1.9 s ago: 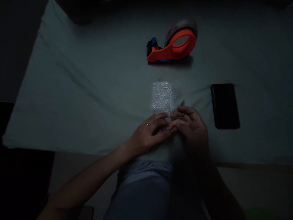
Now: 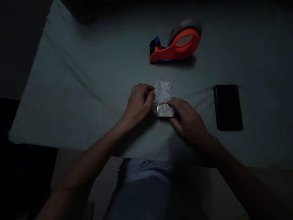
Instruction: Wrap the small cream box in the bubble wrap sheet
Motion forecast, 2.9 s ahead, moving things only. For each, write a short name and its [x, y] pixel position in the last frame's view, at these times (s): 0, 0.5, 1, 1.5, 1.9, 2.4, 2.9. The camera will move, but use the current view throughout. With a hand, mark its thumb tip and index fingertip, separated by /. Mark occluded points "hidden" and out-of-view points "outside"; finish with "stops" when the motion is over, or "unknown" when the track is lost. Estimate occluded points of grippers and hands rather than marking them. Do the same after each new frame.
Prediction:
clear bubble wrap sheet: [163, 100] [165, 102] [168, 117] [165, 128] [162, 124] [160, 114] [159, 115]
left hand: [156, 92]/[156, 92] [165, 93]/[162, 93] [170, 127]/[173, 112] [168, 132]/[172, 120] [165, 127]/[167, 116] [158, 127]/[165, 98] [160, 126]/[163, 104]
right hand: [171, 116]/[165, 102] [173, 118]/[166, 105] [180, 117]/[182, 99] [174, 124]/[172, 126] [170, 133]/[165, 128] [189, 128]/[181, 123] [168, 127]/[163, 117]

